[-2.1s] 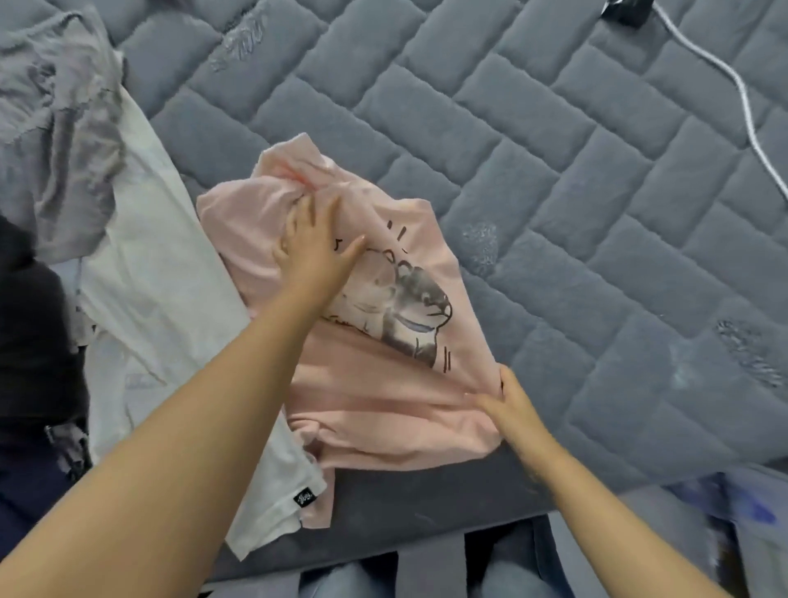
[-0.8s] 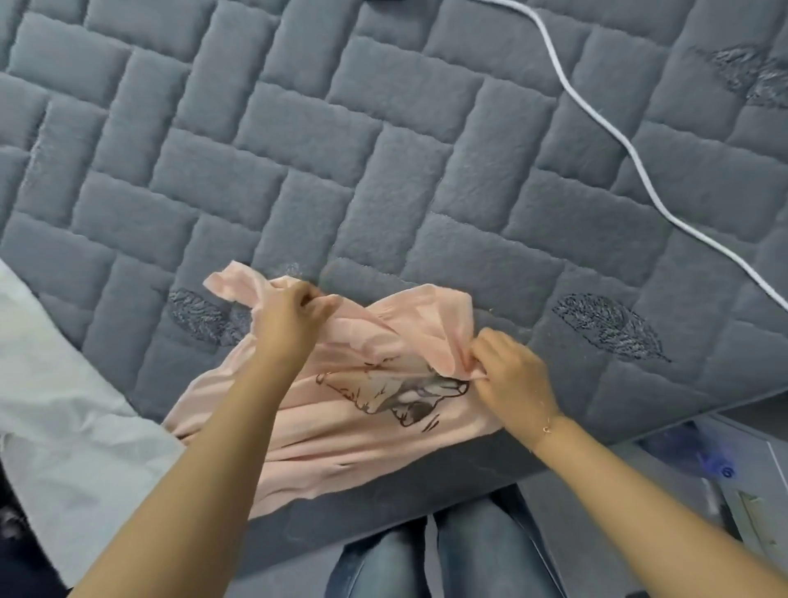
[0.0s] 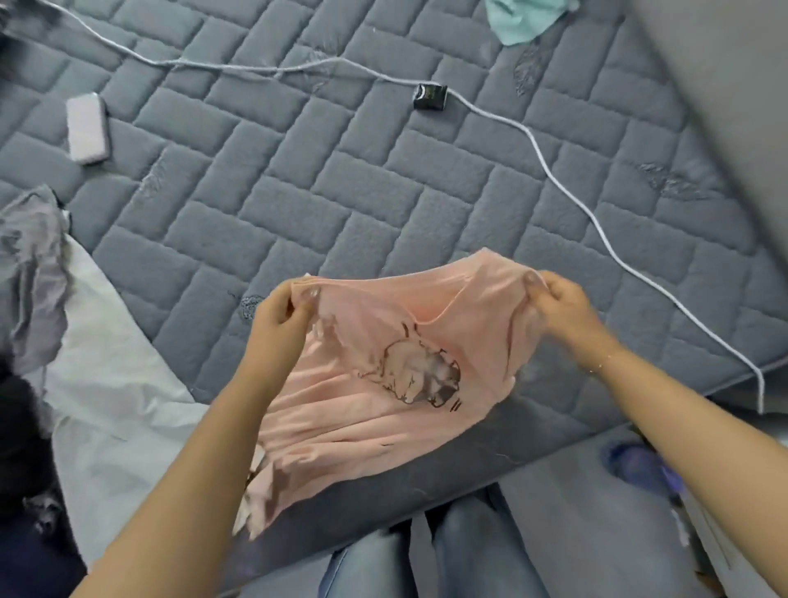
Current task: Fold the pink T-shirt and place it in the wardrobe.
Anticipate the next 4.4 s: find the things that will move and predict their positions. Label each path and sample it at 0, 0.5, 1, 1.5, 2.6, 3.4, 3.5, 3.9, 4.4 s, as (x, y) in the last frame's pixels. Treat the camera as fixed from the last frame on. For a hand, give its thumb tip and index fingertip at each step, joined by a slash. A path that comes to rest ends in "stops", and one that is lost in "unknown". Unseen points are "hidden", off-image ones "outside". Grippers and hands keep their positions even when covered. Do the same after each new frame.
pink T-shirt with dog print: (388, 376) hidden hidden outside (446, 264) (545, 267) (599, 250) (599, 252) (540, 271)

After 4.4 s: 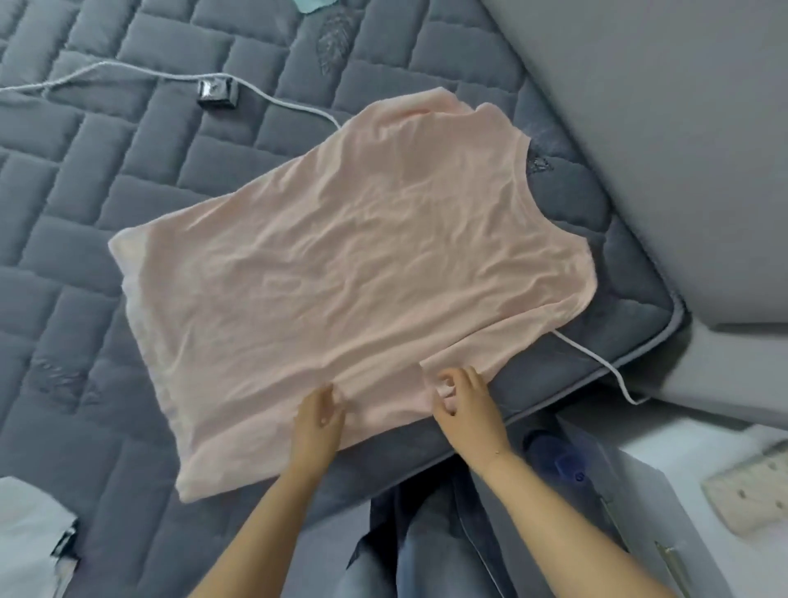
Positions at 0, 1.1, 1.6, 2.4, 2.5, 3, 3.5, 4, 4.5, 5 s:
pink T-shirt with dog print: (351, 290) (339, 299) (337, 327) (349, 325) (352, 321) (345, 287) (321, 271) (310, 269) (277, 279) (271, 273)
left hand: (340, 403)/(331, 381) (219, 486)/(224, 474) (203, 511)/(206, 504) (280, 477)/(280, 473) (279, 481)/(280, 473) (220, 446)/(185, 485) (211, 418)/(182, 418) (158, 453)/(167, 453) (181, 420)/(160, 408) (160, 378)/(145, 371)
right hand: (437, 395)/(438, 381) (556, 454)/(558, 433) (551, 386)/(558, 381) (552, 396)/(554, 396) (546, 400)/(553, 400) (546, 285)/(543, 281) (464, 265)/(462, 252) (375, 347)/(376, 354) (328, 335)/(324, 324) (314, 299)/(325, 293)

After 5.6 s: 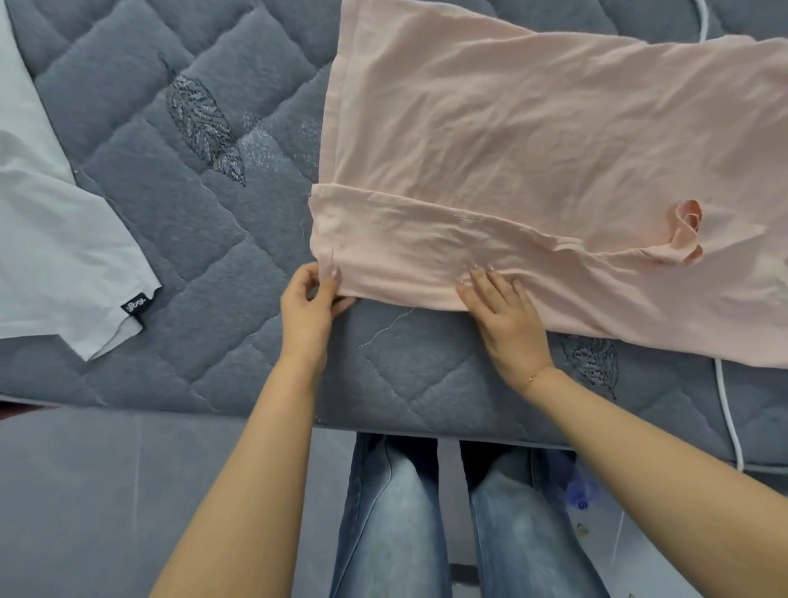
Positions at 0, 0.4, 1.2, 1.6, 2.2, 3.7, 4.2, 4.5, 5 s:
pink T-shirt with dog print: (548, 185) (559, 196) (585, 200) (593, 196) (671, 195) (570, 203) (592, 198) (577, 230) (576, 242)
left hand: (338, 269)/(340, 271) (308, 309)/(306, 295) (542, 304)/(547, 255) (628, 295)/(611, 248) (706, 237)/(709, 240) (451, 61)/(448, 21) (391, 71)/(402, 73) (361, 209)/(383, 200) (434, 189)/(447, 172)
right hand: (482, 312)/(464, 280) (476, 341)/(458, 296) (724, 346)/(740, 311) (766, 357)/(775, 318) (764, 220)/(758, 217) (620, 79)/(624, 42) (702, 133)/(695, 124) (645, 244)/(640, 236) (621, 270)/(615, 251)

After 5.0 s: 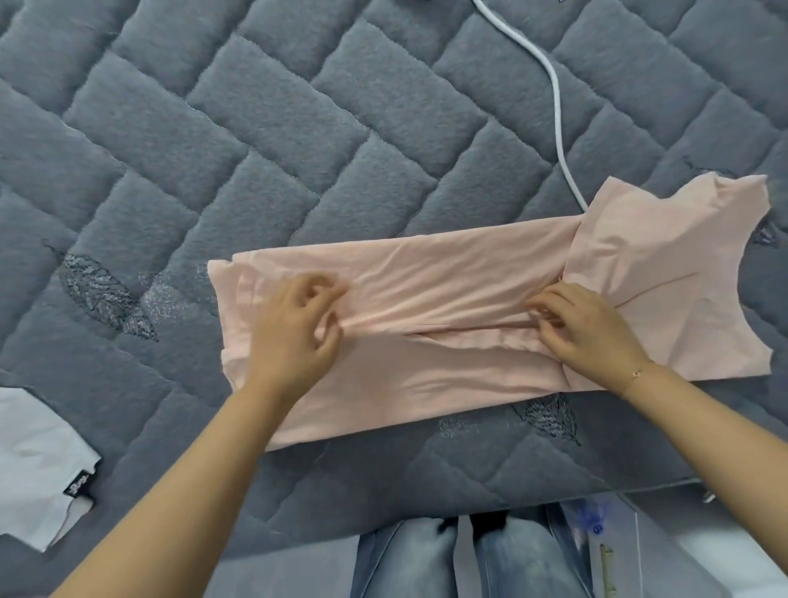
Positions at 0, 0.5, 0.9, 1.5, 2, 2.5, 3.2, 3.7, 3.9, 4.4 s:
pink T-shirt with dog print: (486, 321) (507, 318) (512, 314) (551, 312) (555, 305) (545, 295) (601, 304) (615, 315) (637, 324) (443, 368)
left hand: (330, 315)/(343, 288) (438, 298)/(428, 266) (607, 253)/(593, 271) (640, 353)/(682, 349) (635, 333)/(650, 319) (671, 258)/(680, 220) (677, 228)/(657, 215) (751, 215)/(712, 210) (787, 218)/(778, 212) (429, 254)/(435, 241)
right hand: (544, 326)/(533, 310) (661, 287)/(637, 271) (672, 244)/(665, 204) (700, 326)/(695, 289) (704, 346)/(719, 316) (717, 259)/(716, 237) (756, 365)/(771, 371) (756, 358)/(753, 361) (782, 364)/outside (470, 482)/(474, 473)

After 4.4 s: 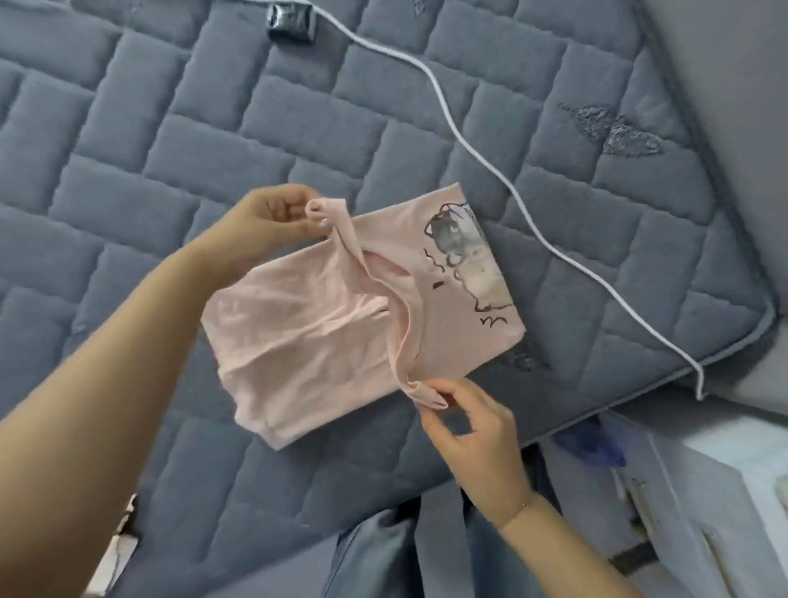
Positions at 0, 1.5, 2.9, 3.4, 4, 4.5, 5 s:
pink T-shirt with dog print: (369, 314) (298, 347) outside hidden hidden hidden hidden
left hand: (330, 229)/(335, 219) (246, 452)/(252, 453) unknown
right hand: (422, 403)/(420, 392) (203, 287)/(216, 283) unknown

